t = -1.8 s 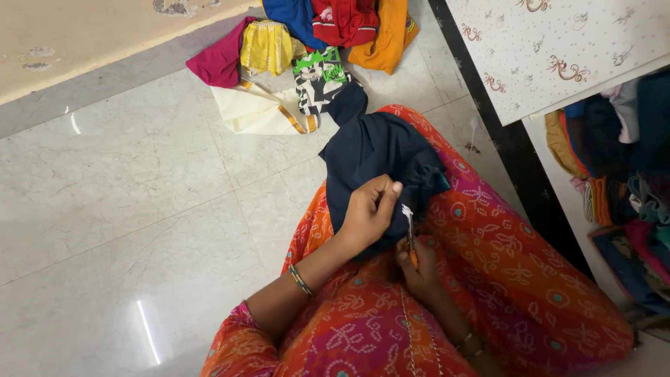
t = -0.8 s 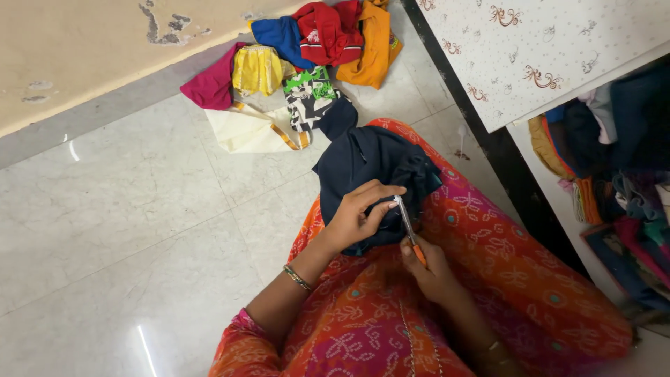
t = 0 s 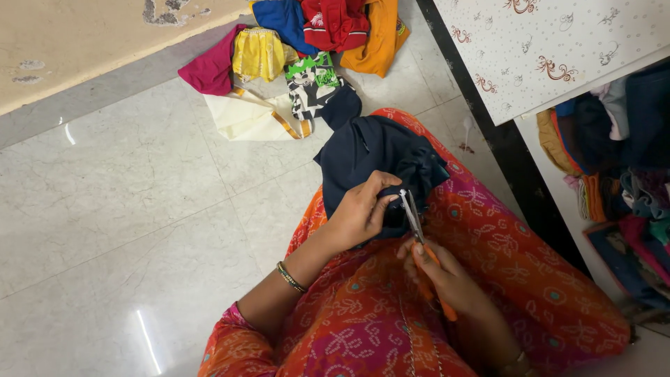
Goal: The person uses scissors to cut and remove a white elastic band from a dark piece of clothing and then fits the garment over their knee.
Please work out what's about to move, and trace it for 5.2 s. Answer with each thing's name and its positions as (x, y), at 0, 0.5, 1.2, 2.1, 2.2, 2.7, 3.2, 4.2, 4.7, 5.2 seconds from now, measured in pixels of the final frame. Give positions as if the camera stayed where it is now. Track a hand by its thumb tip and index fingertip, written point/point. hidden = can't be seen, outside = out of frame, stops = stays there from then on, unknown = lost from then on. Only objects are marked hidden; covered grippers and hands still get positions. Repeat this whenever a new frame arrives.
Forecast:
orange-handled scissors: (422, 243) (429, 247) (415, 250) (428, 245) (429, 253) (423, 241) (423, 245) (435, 243) (431, 244) (438, 239)
dark navy garment: (375, 157) (382, 164) (385, 168) (385, 162) (387, 164) (384, 159) (381, 158) (380, 152) stops
white elastic band: (403, 193) (411, 204) (408, 197) (416, 215) (419, 225) (412, 216) (417, 210) (411, 185) (396, 174) (399, 179)
left hand: (391, 195)/(396, 184) (394, 209)/(409, 199) (402, 208)/(405, 204) (417, 206)/(408, 214) (425, 212)/(413, 219) (413, 193)/(403, 204) (413, 199)/(415, 196) (404, 198)/(403, 185) (393, 179)/(395, 176) (395, 183)/(397, 179)
right hand: (418, 244)/(401, 259) (416, 250)/(415, 250) (412, 251)/(400, 269) (415, 248)/(423, 251) (415, 252)/(421, 250) (409, 247)/(418, 245) (410, 251)/(409, 257) (448, 231)/(437, 265) (429, 242)/(408, 259) (433, 235)/(420, 257)

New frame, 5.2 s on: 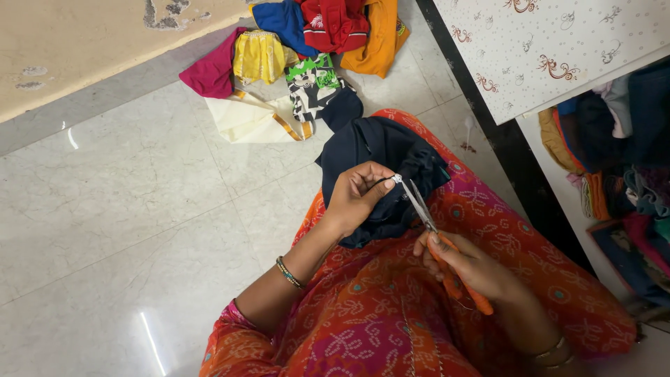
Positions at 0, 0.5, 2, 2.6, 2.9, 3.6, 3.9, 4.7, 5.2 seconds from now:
orange-handled scissors: (438, 239) (440, 236) (424, 232) (430, 245) (427, 247) (434, 248) (437, 237) (437, 248) (432, 244)
white elastic band: (397, 179) (400, 182) (411, 208) (414, 204) (415, 208) (417, 232) (406, 224) (409, 213) (405, 209)
left hand: (393, 183)/(395, 179) (396, 187)/(396, 181) (400, 191)/(395, 194) (404, 205)/(399, 201) (403, 200)/(404, 198) (412, 209)/(430, 198) (401, 192)/(408, 197) (404, 217)/(407, 210) (403, 217)/(408, 211)
right hand: (432, 234)/(419, 256) (433, 235)/(429, 256) (412, 235)/(417, 222) (421, 249)/(413, 250) (416, 252)/(414, 252) (416, 244)/(430, 227) (422, 230)/(437, 221) (425, 255)/(421, 256) (420, 250)/(416, 252)

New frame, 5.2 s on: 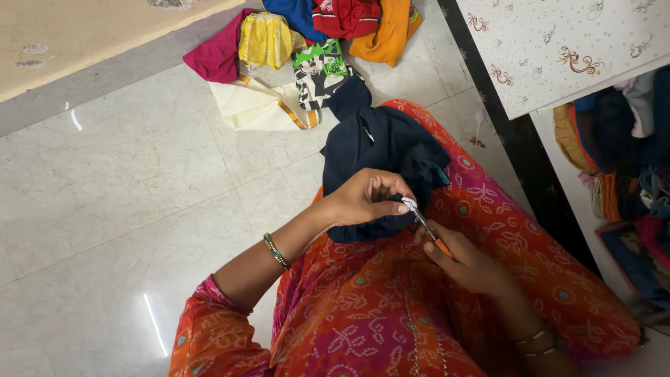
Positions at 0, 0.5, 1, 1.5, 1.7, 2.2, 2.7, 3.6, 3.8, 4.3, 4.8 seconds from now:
orange-handled scissors: (435, 239) (434, 239) (433, 235) (426, 240) (426, 244) (417, 235) (418, 241) (419, 240) (420, 239) (419, 222) (416, 226)
white elastic band: (409, 203) (417, 197) (412, 197) (410, 206) (403, 214) (417, 193) (410, 199) (412, 201) (412, 201) (416, 179) (412, 180)
left hand: (406, 211)/(412, 205) (406, 215)/(415, 201) (408, 204)/(407, 201) (403, 211)/(401, 205) (397, 224)/(391, 215) (411, 202)/(413, 193) (407, 208)/(409, 204) (410, 213)/(415, 210) (405, 210)/(408, 200) (406, 197)/(407, 182) (407, 209)/(410, 193)
right hand: (422, 244)/(419, 246) (422, 239)/(423, 255) (420, 236)/(421, 246) (415, 243)/(414, 249) (415, 246)/(420, 251) (416, 232)/(399, 244) (410, 249)/(395, 234) (421, 237)/(406, 256) (425, 238)/(415, 260) (429, 213)/(397, 231) (406, 231)/(401, 239)

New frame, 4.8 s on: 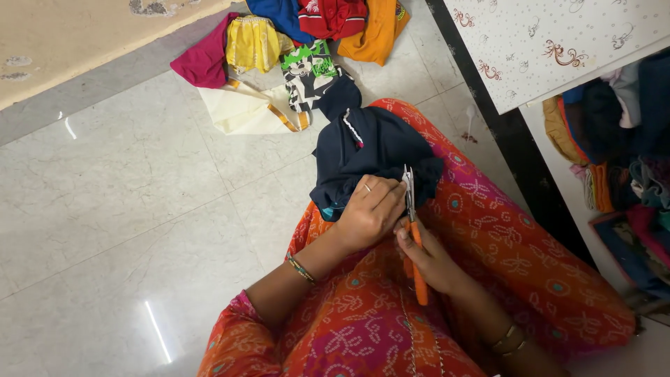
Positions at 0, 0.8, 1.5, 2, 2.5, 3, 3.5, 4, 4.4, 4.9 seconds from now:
orange-handled scissors: (412, 225) (423, 231) (425, 234) (422, 227) (420, 236) (413, 241) (413, 242) (422, 236) (414, 240) (418, 236)
dark navy garment: (375, 156) (381, 153) (388, 157) stops
white elastic band: (406, 180) (410, 191) (409, 198) (407, 191) (410, 196) (400, 214) (401, 215) (409, 204) (404, 208) (404, 203)
left hand: (402, 208)/(404, 193) (406, 200)/(406, 193) (403, 206)/(405, 200) (402, 208)/(398, 194) (405, 206)/(403, 194) (389, 216)/(391, 208) (394, 217)/(392, 210) (405, 216)/(406, 205) (401, 216)/(400, 208) (398, 208)/(398, 204)
right hand: (402, 231)/(397, 239) (412, 231)/(415, 249) (413, 228)/(407, 245) (412, 223)/(404, 243) (404, 260)/(398, 230) (405, 258)/(413, 221) (400, 254)/(407, 225) (413, 242)/(403, 224) (410, 246)/(395, 243) (415, 240)/(401, 252)

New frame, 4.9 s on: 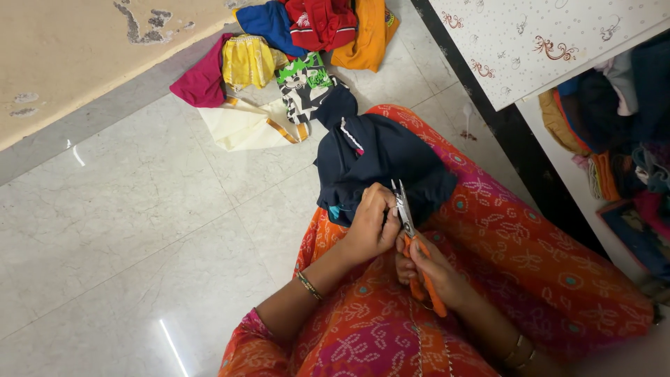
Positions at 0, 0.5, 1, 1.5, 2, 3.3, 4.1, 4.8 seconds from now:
orange-handled scissors: (411, 237) (414, 237) (436, 241) (495, 240) (470, 275) stops
dark navy garment: (381, 163) (382, 163) (381, 161) (378, 158) (377, 160) (357, 160) (374, 179) (359, 176)
white elastic band: (399, 204) (401, 213) (390, 200) (390, 198) (393, 195) hidden (374, 179) (387, 185)
left hand: (394, 210)/(393, 206) (396, 220)/(397, 214) (377, 202)/(377, 198) (380, 201)/(383, 196) (387, 206)/(393, 177) (318, 139)/(334, 127) (373, 187)/(377, 161) (377, 187)/(385, 174)
right hand: (413, 240)/(401, 253) (414, 237)/(399, 245) (442, 244)/(417, 252) (478, 264)/(487, 236) (406, 229)/(413, 218) (391, 235)/(389, 232) (418, 204)/(422, 191) (402, 179)/(397, 174)

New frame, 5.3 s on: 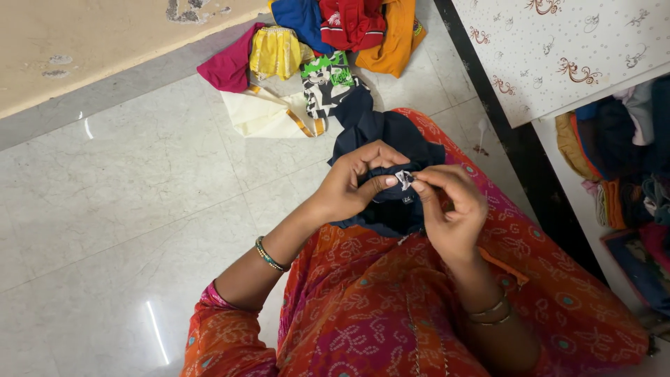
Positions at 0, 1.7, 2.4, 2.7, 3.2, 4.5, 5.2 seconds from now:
dark navy garment: (385, 168) (397, 93) (393, 126) (388, 144) (357, 154) (316, 106) (364, 121)
white elastic band: (404, 180) (405, 196) (411, 215) (411, 213) (404, 214) (386, 214) (391, 179)
left hand: (397, 181)/(407, 164) (374, 4)/outside (386, 93)/(397, 67) (361, 125)/(420, 72) (354, 170)/(341, 154) (258, 65)/(253, 58) (366, 140)/(340, 136)
right hand: (413, 182)/(419, 175) (411, 207)/(408, 201) (427, 240)/(425, 238) (448, 230)/(448, 223) (413, 210)/(409, 207) (486, 244)/(473, 245) (384, 178)/(389, 175)

